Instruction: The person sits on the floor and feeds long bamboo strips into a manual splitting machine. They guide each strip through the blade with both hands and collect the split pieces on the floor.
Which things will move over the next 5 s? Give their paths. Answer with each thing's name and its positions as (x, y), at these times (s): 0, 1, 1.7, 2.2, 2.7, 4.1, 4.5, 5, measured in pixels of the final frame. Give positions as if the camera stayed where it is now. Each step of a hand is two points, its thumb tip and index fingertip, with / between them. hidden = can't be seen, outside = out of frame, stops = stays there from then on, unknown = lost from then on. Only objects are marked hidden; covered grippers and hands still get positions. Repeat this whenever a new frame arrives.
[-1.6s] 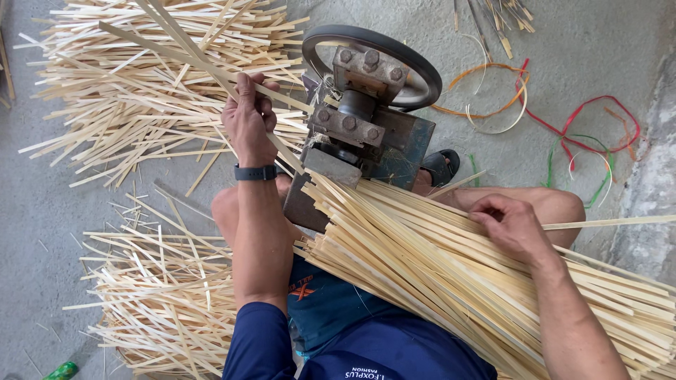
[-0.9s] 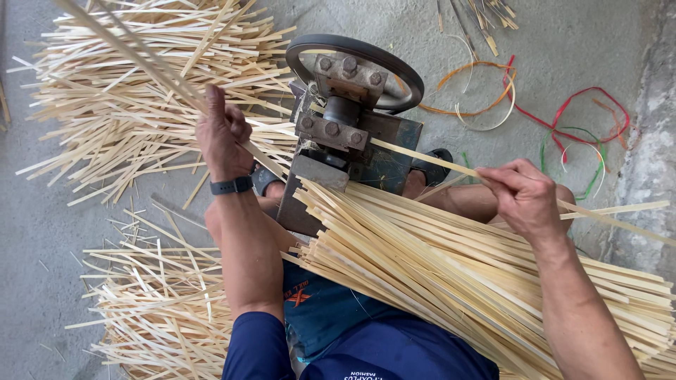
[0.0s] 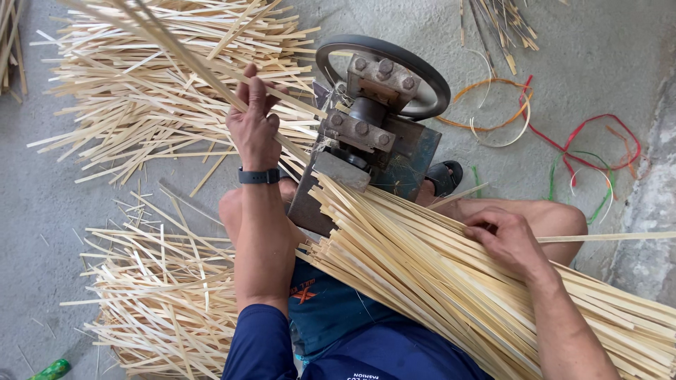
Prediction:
bunch of split bamboo strips: (217, 84) (230, 80) (151, 98) (200, 86) (226, 87) (244, 80) (159, 91) (181, 80)
long bamboo strip: hidden hidden (518, 211) (490, 181) (246, 74) hidden hidden hidden
long bamboo strip: hidden hidden hidden hidden hidden hidden (530, 230) (535, 212)
left hand: (254, 83)/(252, 67) (278, 87)/(277, 77) (204, 84)/(217, 73) (242, 82)/(249, 80) (268, 82)/(267, 68) (281, 76)/(287, 66) (202, 84)/(216, 73) (225, 80)/(249, 86)
right hand: (468, 231)/(466, 224) (472, 182)/(475, 170) (531, 210)/(530, 205) (509, 184)/(504, 181) (458, 243)/(460, 234) (468, 236)/(470, 229) (508, 219)/(508, 212) (549, 215)/(550, 210)

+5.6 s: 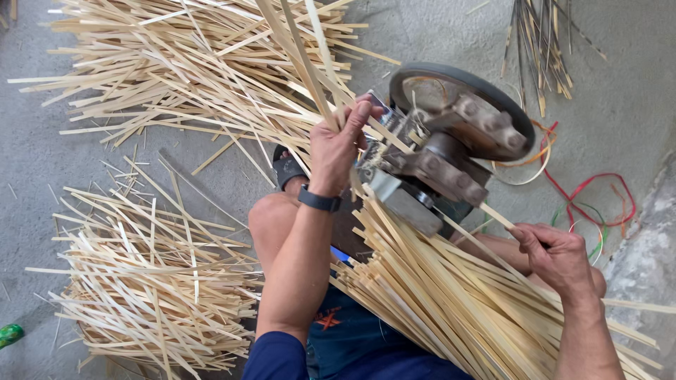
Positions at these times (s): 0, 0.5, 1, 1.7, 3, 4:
bunch of split bamboo strips: (315, 90) (203, 76) (333, 114) (325, 77) (343, 80) (223, 126)
long bamboo strip: (486, 209) (305, 107) hidden hidden hidden hidden
left hand: (364, 105)/(372, 102) (281, 87)/(295, 80) (371, 169)/(373, 154) (364, 138)/(359, 137) (365, 105)/(359, 113) (272, 145)/(298, 134)
right hand: (516, 232)/(513, 226) (479, 268)/(475, 272) (462, 282)/(458, 280) (448, 274)/(444, 275) (453, 271)/(453, 269) (504, 253)/(506, 246)

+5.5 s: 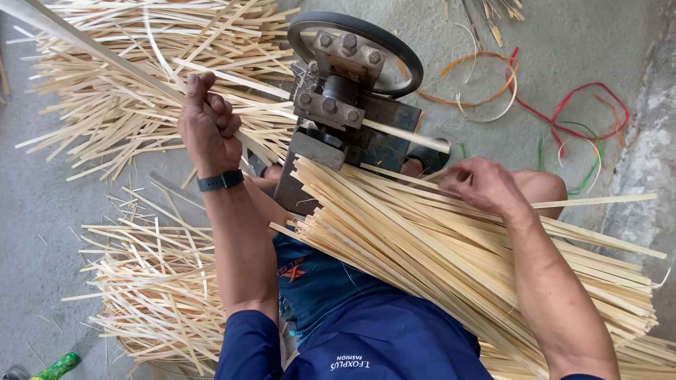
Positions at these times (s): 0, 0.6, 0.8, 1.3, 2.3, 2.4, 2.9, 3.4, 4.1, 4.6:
bunch of split bamboo strips: (148, 82) (188, 73) (222, 73) (201, 66) (210, 61) (213, 66) (149, 85) (169, 69) (219, 66) (104, 111)
long bamboo strip: hidden (489, 167) (396, 137) (176, 57) hidden hidden hidden hidden hidden hidden
long bamboo strip: hidden hidden hidden hidden (290, 95) (242, 75) hidden hidden hidden hidden
long bamboo strip: hidden hidden hidden hidden hidden hidden (512, 213) (493, 167) (243, 83) hidden
left hand: (188, 78)/(210, 78) (239, 80)/(250, 83) (261, 81)/(266, 73) (235, 69)/(251, 65) (261, 72)/(272, 70) (259, 71)/(273, 68) (186, 76)/(211, 68) (212, 74)/(237, 81) (259, 70)/(274, 62) (135, 111)/(163, 103)
right hand: (445, 184)/(450, 176) (441, 152)/(441, 144) (435, 152)/(433, 144) (449, 210)/(449, 203) (457, 179)/(455, 168) (447, 209)/(447, 205) (471, 198)/(470, 193) (447, 154)/(449, 147) (449, 188)/(446, 176) (457, 206)/(456, 198)

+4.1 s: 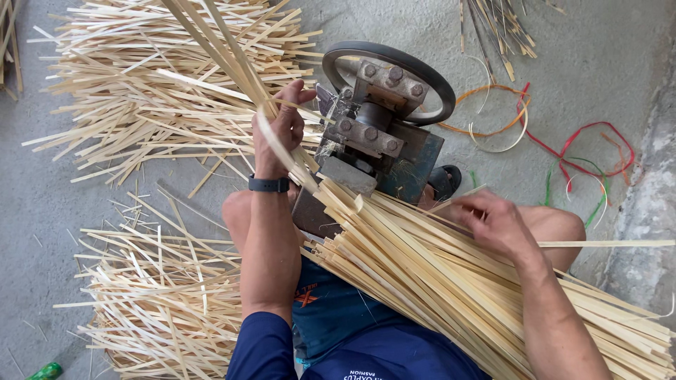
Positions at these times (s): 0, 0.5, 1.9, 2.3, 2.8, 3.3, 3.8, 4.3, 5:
bunch of split bamboo strips: (248, 82) (128, 116) (216, 101) (238, 93) (193, 80) (156, 108) (223, 85) (239, 79) (260, 132)
long bamboo strip: hidden hidden (509, 184) (380, 136) hidden hidden hidden hidden hidden
long bamboo strip: hidden hidden hidden hidden hidden (519, 171) (417, 150) (248, 77) hidden
left hand: (288, 89)/(300, 82) (158, 118)/(186, 113) (236, 86)/(254, 91) (279, 87)/(285, 85) (223, 45)/(237, 43) (165, 89)/(209, 75) (270, 85)/(271, 77) (265, 72)/(281, 68) (283, 131)/(287, 136)
right hand: (459, 213)/(456, 201) (464, 231)/(463, 222) (482, 173)/(483, 165) (460, 176)/(461, 165) (446, 175)/(449, 156) (513, 165)/(517, 165) (456, 163)/(460, 159) (453, 203)/(452, 195) (448, 205)/(449, 195)

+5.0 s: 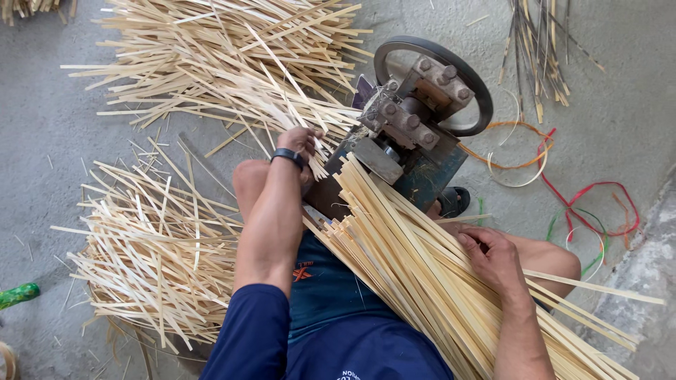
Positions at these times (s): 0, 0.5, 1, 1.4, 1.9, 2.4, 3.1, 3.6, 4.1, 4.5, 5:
bunch of split bamboo strips: (296, 121) (247, 159) (246, 180) (232, 208) (389, 155) (163, 92) (291, 58) (247, 58) (299, 65) (270, 46) (484, 113)
long bamboo strip: hidden hidden hidden hidden (537, 267) (525, 232) (312, 53) hidden hidden hidden hidden
long bamboo strip: hidden hidden hidden hidden hidden hidden hidden (549, 245) (457, 177) (316, 53) hidden
left hand: (317, 126)/(320, 132) (267, 147)/(277, 153) (263, 167)/(280, 174) (325, 260)/(327, 267) (375, 264)/(386, 259) (204, 70)/(205, 63) (331, 62)/(341, 64) (282, 53)/(291, 77) (349, 82)/(345, 74) (315, 44)/(314, 32) (485, 170)/(489, 175)
right hand: (461, 237)/(463, 228) (461, 237)/(464, 228) (464, 245)/(465, 235) (465, 250)/(480, 224) (502, 261)/(507, 244) (476, 195)/(478, 189) (468, 262)/(469, 253) (537, 237)/(539, 232) (498, 212)/(500, 202) (498, 220)/(499, 214) (514, 149)/(516, 119)

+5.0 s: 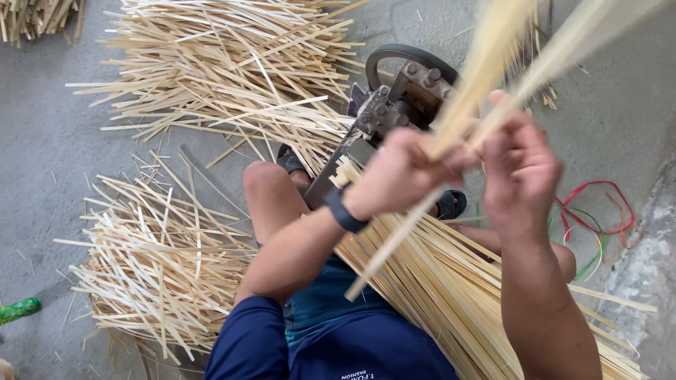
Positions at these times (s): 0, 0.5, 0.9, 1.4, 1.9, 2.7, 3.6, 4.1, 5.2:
bunch of split bamboo strips: (465, 106) (212, 68) (271, 75) (295, 68) (244, 75) (184, 14) (203, 62) (282, 67) (284, 77)
long bamboo strip: hidden (559, 232) (505, 217) (306, 60) hidden hidden hidden hidden hidden
long bamboo strip: hidden hidden hidden hidden (544, 236) (281, 43) hidden hidden hidden
long bamboo strip: hidden hidden hidden hidden hidden hidden (562, 242) (465, 188) hidden
left hand: (469, 160)/(474, 164) (247, 60)/(278, 62) (317, 87)/(318, 88) (329, 71)/(339, 69) (276, 69)/(288, 77) outside (230, 44)/(259, 51) (332, 85)/(330, 82) (316, 80)/(315, 87)
right hand: (493, 137)/(495, 110) (564, 229)/(560, 233) (484, 203)/(485, 202) (466, 247)/(466, 241) (516, 226)/(523, 215) (483, 194)/(491, 181) (576, 242)/(580, 245) (484, 199)/(488, 198) (468, 189)/(469, 182)

